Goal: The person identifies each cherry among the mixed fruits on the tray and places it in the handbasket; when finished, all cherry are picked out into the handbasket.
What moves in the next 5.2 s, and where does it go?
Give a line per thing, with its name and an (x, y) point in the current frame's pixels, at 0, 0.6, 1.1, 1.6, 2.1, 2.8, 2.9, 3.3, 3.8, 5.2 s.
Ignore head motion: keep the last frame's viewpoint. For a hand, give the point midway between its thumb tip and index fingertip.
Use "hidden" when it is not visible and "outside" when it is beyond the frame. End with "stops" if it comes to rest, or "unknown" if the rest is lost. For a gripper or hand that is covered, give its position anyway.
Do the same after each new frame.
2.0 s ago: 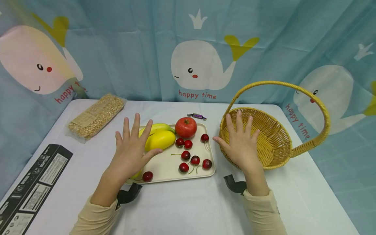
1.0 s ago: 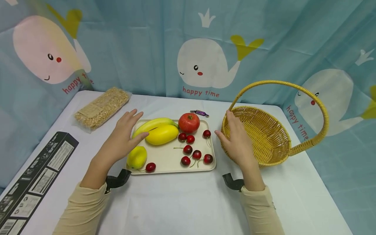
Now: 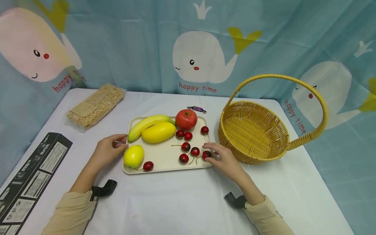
dark red cherry: (206, 155) (207, 159) (213, 149) (242, 131) (248, 133) (245, 137) (245, 137) (242, 140) stops
right hand: (200, 155) (200, 160) (206, 151) (236, 132) (243, 133) (240, 137) (240, 136) (239, 136) (232, 125) (190, 152)

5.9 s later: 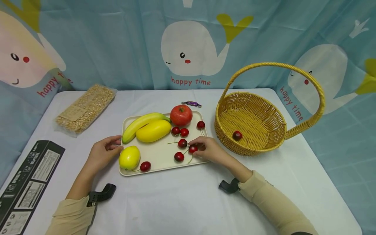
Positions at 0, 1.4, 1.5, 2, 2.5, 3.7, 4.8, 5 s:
dark red cherry: (193, 149) (231, 120) (235, 119) (248, 119) (251, 121) (246, 126) stops
right hand: (187, 151) (227, 121) (231, 119) (245, 118) (247, 120) (240, 110) (192, 121) (191, 124)

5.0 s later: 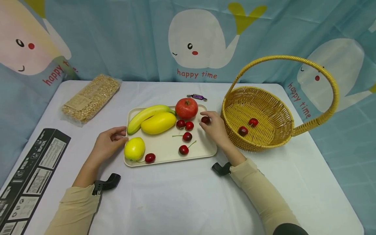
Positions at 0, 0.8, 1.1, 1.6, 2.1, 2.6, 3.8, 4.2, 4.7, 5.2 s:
dark red cherry: (206, 120) (202, 125) (201, 123) (223, 108) (245, 109) (245, 113) hidden (238, 120) stops
right hand: (197, 118) (195, 124) (195, 122) (219, 107) (242, 107) (242, 111) (206, 116) (180, 143) (177, 153) (179, 154)

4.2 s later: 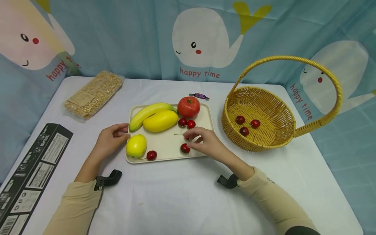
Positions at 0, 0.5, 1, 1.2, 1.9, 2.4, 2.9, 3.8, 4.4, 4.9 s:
dark red cherry: (185, 148) (185, 149) (187, 149) (193, 144) (246, 118) (254, 121) (254, 122) (253, 125) stops
right hand: (182, 141) (178, 151) (181, 152) (187, 146) (241, 118) (250, 120) (250, 122) (222, 115) (183, 136) (182, 140)

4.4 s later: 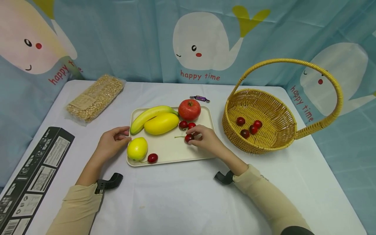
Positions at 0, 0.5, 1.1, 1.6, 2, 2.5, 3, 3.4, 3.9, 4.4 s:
dark red cherry: (189, 138) (190, 140) (204, 130) (242, 114) (251, 116) (249, 121) stops
right hand: (184, 138) (183, 142) (197, 131) (237, 114) (248, 115) (248, 117) (233, 108) (198, 118) (185, 127) (185, 130)

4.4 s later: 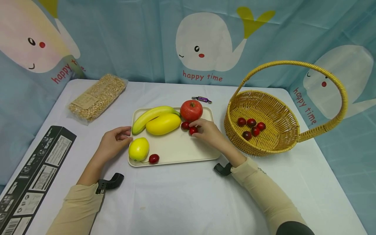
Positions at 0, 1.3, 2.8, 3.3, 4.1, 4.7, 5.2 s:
red cherry: (193, 131) (233, 117) (242, 129) stops
dark red cherry: (185, 126) (185, 126) (185, 126) (185, 126) (186, 127) (186, 133) (221, 118)
right hand: (187, 131) (227, 118) (239, 113) (192, 119) (179, 129) (180, 134) (216, 119)

